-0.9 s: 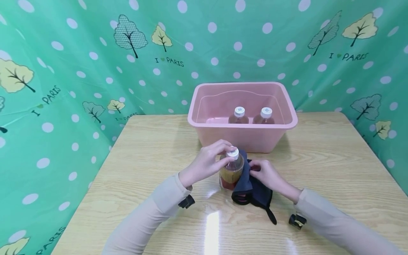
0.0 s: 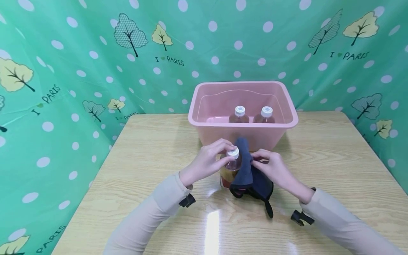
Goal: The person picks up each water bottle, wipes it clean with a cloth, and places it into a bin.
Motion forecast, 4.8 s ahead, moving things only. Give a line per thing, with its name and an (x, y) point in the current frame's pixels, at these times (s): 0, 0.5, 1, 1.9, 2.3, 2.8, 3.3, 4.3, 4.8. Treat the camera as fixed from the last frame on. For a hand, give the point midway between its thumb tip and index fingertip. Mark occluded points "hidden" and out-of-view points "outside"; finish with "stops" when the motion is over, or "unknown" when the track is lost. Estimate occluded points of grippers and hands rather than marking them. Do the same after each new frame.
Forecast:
dark blue-grey cloth: (252, 176) (251, 177) (252, 181) (253, 185) (252, 186) (252, 185) (255, 183) stops
right hand: (248, 160) (249, 163) (249, 166) (246, 171) (246, 172) (249, 170) (256, 170) (262, 170) (259, 170)

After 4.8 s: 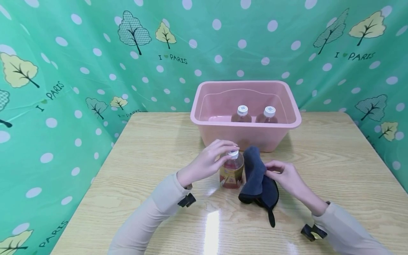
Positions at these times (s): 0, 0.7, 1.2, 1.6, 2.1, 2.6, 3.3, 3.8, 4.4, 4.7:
dark blue-grey cloth: (258, 183) (257, 182) (256, 176) (254, 175) (252, 176) (251, 180) (251, 186) (251, 186) (251, 179) (251, 178)
right hand: (262, 170) (260, 168) (258, 164) (254, 161) (250, 162) (250, 166) (249, 172) (249, 170) (250, 164) (250, 163)

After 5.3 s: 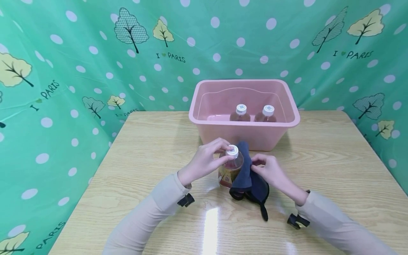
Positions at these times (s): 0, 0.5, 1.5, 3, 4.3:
right hand: (249, 165) (248, 169) (249, 166) (247, 172) (259, 170)

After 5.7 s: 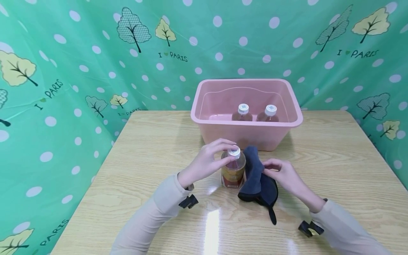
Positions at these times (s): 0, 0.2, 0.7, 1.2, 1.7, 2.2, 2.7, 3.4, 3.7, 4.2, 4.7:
right hand: (259, 169) (259, 167) (257, 163) (252, 161) (251, 165) (249, 171) (250, 169) (250, 162) (251, 162) (251, 167) (249, 172)

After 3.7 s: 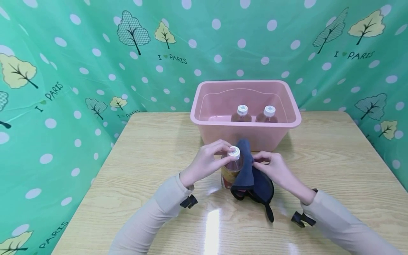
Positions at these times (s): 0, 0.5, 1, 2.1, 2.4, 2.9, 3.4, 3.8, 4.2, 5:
dark blue-grey cloth: (252, 178) (252, 182) (253, 187) (252, 185) (252, 180) (252, 179) (252, 184) (252, 186) (253, 185) (260, 183)
right hand: (250, 163) (250, 168) (249, 172) (250, 169) (250, 165) (251, 165) (250, 169) (249, 171) (253, 171) (262, 170)

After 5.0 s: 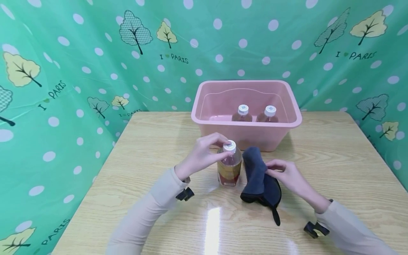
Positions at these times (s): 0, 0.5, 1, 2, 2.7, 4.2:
bottle of amber drink with white cap: (229, 164) (224, 155) (216, 129) (213, 87) (213, 96) (217, 114)
dark blue-grey cloth: (260, 182) (264, 181) (268, 181) (273, 182) stops
left hand: (229, 151) (223, 139) (213, 105) (213, 52) (215, 71) (218, 105)
right hand: (262, 169) (268, 170) (273, 171) (280, 172) (285, 173) (284, 173)

